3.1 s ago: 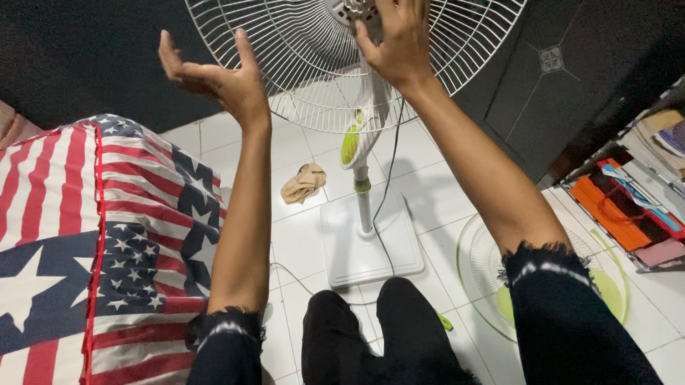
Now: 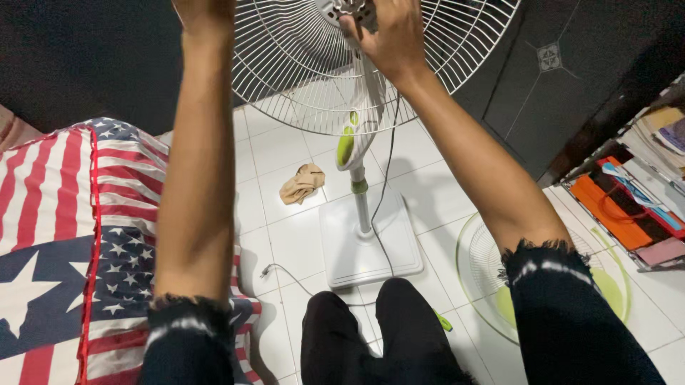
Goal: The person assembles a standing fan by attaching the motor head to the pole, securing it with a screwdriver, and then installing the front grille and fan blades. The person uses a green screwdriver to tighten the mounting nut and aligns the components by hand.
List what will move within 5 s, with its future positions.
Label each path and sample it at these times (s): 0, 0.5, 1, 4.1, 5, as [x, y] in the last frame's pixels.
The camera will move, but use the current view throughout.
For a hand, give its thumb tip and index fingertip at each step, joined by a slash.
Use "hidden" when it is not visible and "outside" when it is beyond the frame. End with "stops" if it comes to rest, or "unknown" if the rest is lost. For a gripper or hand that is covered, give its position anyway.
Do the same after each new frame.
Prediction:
right hand: [341, 21]/[361, 1] [319, 15]/[357, 3] [333, 14]/[361, 2] [348, 7]/[362, 5] [373, 70]/[416, 7]

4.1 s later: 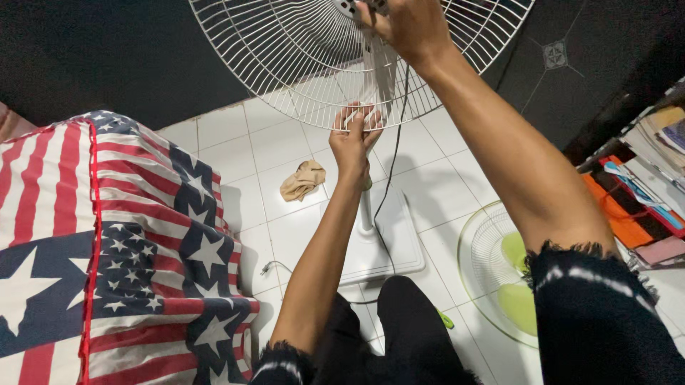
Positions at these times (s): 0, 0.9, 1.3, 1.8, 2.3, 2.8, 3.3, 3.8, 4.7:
green three-blade fan propeller: [524, 280] [524, 280] [524, 280] [524, 280] [524, 280] [524, 280] [524, 280] [524, 280] [573, 265]
left hand: [358, 114]/[358, 104] [357, 120]/[346, 110] [336, 206]/[343, 213] [383, 261]/[378, 266] [411, 263]/[409, 261] [445, 274]/[442, 280] [474, 276]/[470, 278] [494, 277]/[493, 278] [509, 271]/[508, 269]
right hand: [362, 5]/[376, 3] [385, 68]/[431, 5] [464, 285]/[467, 289] [509, 339]/[507, 347] [532, 343]/[530, 348] [588, 352]/[585, 354] [585, 354]/[585, 351] [580, 344]/[578, 344] [580, 288]/[584, 292]

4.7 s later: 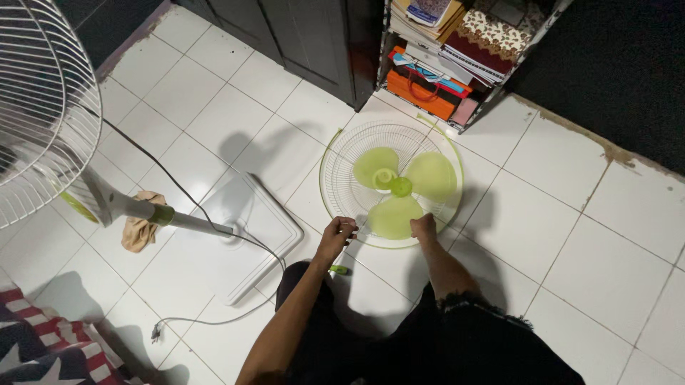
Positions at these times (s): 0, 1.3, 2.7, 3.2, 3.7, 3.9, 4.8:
green three-blade fan propeller: [401, 187] [258, 263] outside outside outside outside outside
left hand: [352, 226]/[353, 223] [238, 310]/[234, 280] outside outside outside outside outside
right hand: [414, 206]/[419, 205] [330, 305]/[327, 294] outside outside outside outside outside

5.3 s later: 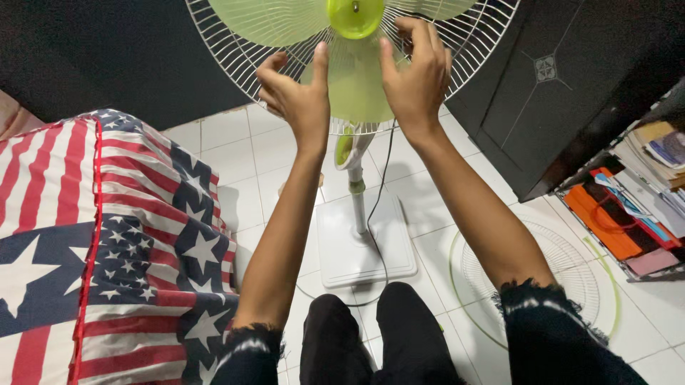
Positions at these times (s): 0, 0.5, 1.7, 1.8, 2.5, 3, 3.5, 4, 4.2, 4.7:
green three-blade fan propeller: [355, 13] [351, 19] [351, 96] stops
left hand: [327, 53]/[287, 57] [337, 79]/[319, 65] [333, 108]/[323, 100] [336, 120]/[330, 120] [414, 225]/[408, 229] [430, 246]/[422, 252] [457, 252]/[450, 254] [494, 244]/[477, 249] [506, 239]/[494, 242] [521, 222]/[528, 208]
right hand: [384, 40]/[396, 24] [358, 20]/[368, 13] unknown

